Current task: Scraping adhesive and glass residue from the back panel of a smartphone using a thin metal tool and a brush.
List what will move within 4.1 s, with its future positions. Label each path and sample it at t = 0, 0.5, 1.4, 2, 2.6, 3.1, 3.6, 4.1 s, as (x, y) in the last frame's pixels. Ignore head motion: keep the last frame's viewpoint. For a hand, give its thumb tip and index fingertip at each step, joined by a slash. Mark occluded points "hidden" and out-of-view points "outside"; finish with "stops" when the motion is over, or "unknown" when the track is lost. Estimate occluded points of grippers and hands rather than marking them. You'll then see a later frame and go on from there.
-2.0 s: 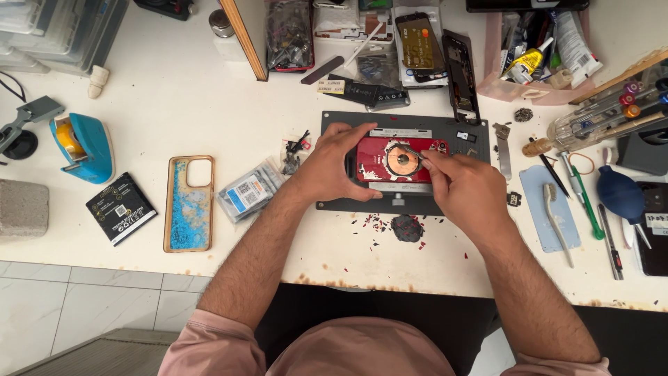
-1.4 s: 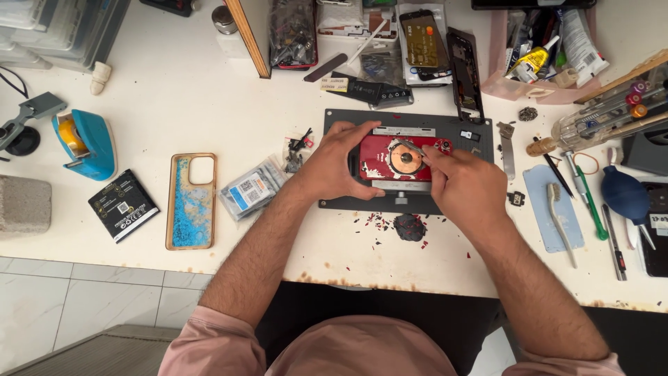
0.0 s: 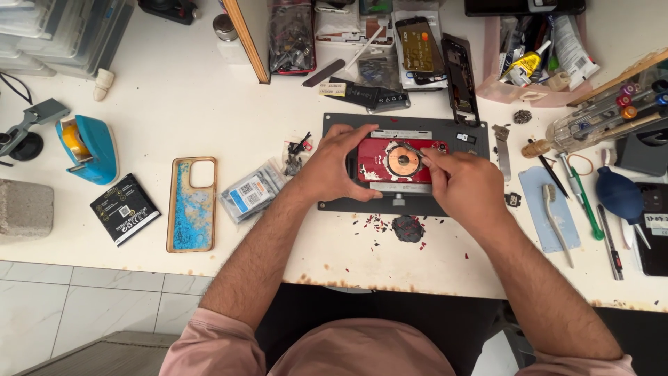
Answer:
thin metal scraping tool: (412, 150) (412, 149) (424, 146) (424, 150) (429, 176) (387, 192) (342, 166) (358, 96)
white toothbrush: (555, 222) (555, 222) (555, 222) (555, 222) (555, 222) (555, 222) (573, 217) (468, 194)
left hand: (375, 200)/(374, 129) (375, 200)/(373, 127) (375, 199)/(373, 125) (353, 134)/(360, 125) (391, 187)/(391, 191) (405, 196)/(403, 227) (341, 184)/(323, 206) (362, 118)/(342, 135)
right hand: (431, 159)/(425, 151) (430, 162)/(422, 153) (440, 157)/(439, 151) (442, 161)/(442, 157) (435, 193)/(435, 177) (470, 222)/(472, 198) (578, 244)/(574, 234) (439, 202)/(437, 204)

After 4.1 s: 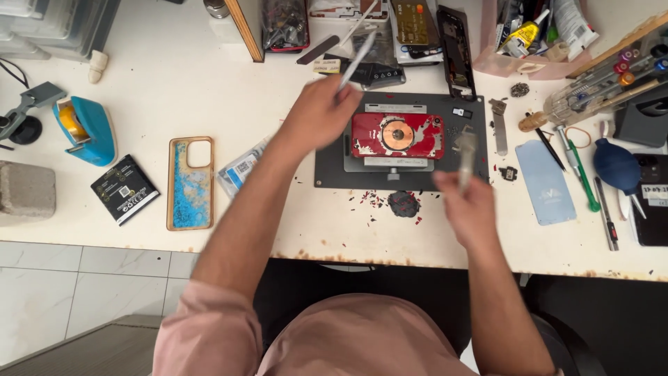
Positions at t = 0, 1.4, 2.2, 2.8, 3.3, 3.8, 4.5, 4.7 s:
thin metal scraping tool: (353, 67) (354, 96) stops
white toothbrush: (466, 167) (456, 86) (420, 161) (420, 170) (432, 173) (440, 182) (434, 173) (429, 142)
red smartphone in a grey clamp holder: (397, 136) (407, 124) (411, 132) stops
left hand: (357, 90)/(338, 107) (375, 137)/(356, 135) (376, 146)/(350, 140) stops
right hand: (437, 176)/(435, 178) (440, 98)/(436, 100) (430, 167)/(416, 157) (432, 176)/(415, 169) (445, 178)/(431, 169) (449, 193)/(437, 182) (442, 180)/(434, 170) (439, 151)/(428, 141)

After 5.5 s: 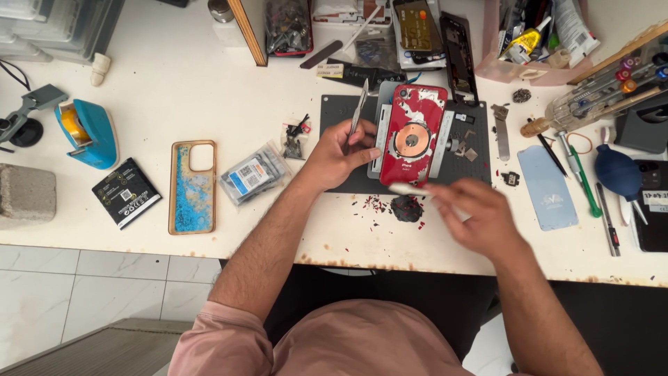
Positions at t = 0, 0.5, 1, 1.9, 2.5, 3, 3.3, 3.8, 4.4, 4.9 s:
white toothbrush: (430, 193) (459, 180) (446, 192) (455, 181) (439, 120) (436, 125) (424, 160) (426, 136) (439, 141) (424, 177)
right hand: (438, 201)/(428, 192) (463, 184)/(458, 175) (449, 196)/(444, 186) (456, 185)/(451, 174) (442, 125)/(438, 115) (440, 132)/(435, 122) (431, 161)/(424, 154) (427, 140)/(426, 131) (443, 145)/(440, 136) (430, 179)/(425, 172)

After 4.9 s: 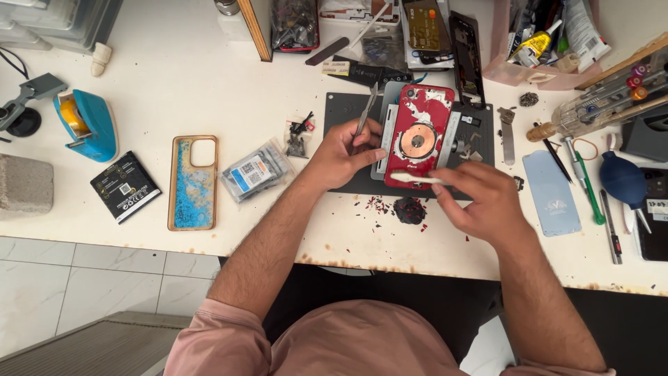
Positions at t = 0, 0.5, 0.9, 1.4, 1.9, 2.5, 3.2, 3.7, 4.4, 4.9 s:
thin metal scraping tool: (367, 110) (368, 109) (367, 109) (365, 108) (365, 107) (395, 74) (431, 78) (439, 146) (465, 121) (464, 135)
white toothbrush: (431, 181) (432, 190) (428, 190) (568, 197) (560, 203) stops
left hand: (386, 153)/(355, 150) (386, 153)/(356, 149) (386, 151)/(356, 149) (381, 149)/(354, 144) (383, 146)/(355, 146) (384, 117)/(373, 112) (423, 98)/(407, 113) (452, 160)/(464, 164) (392, 178)/(380, 95) (387, 181)/(382, 102)
right hand: (437, 183)/(432, 175) (437, 191)/(435, 185) (431, 194)/(428, 188) (572, 204)/(572, 193) (475, 149)/(475, 133) (444, 162)/(438, 156) (404, 187)/(406, 179) (418, 184)/(420, 156) (464, 137)/(457, 134) (473, 147)/(472, 135)

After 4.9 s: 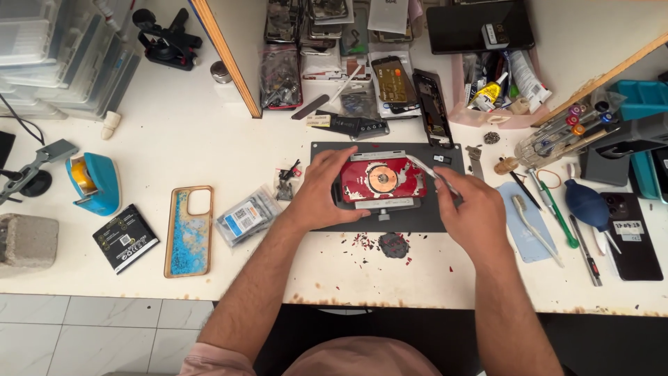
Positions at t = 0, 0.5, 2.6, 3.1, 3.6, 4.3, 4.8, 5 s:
thin metal scraping tool: (430, 172) (424, 185) (461, 181) (462, 182) (399, 172) (393, 172) stops
right hand: (439, 182)/(437, 172) (438, 196)/(436, 187) (466, 194)/(465, 190) (465, 193)/(464, 186) (411, 180)/(406, 172) (409, 182)/(400, 173) (414, 189)/(396, 174) (406, 182)/(398, 173)

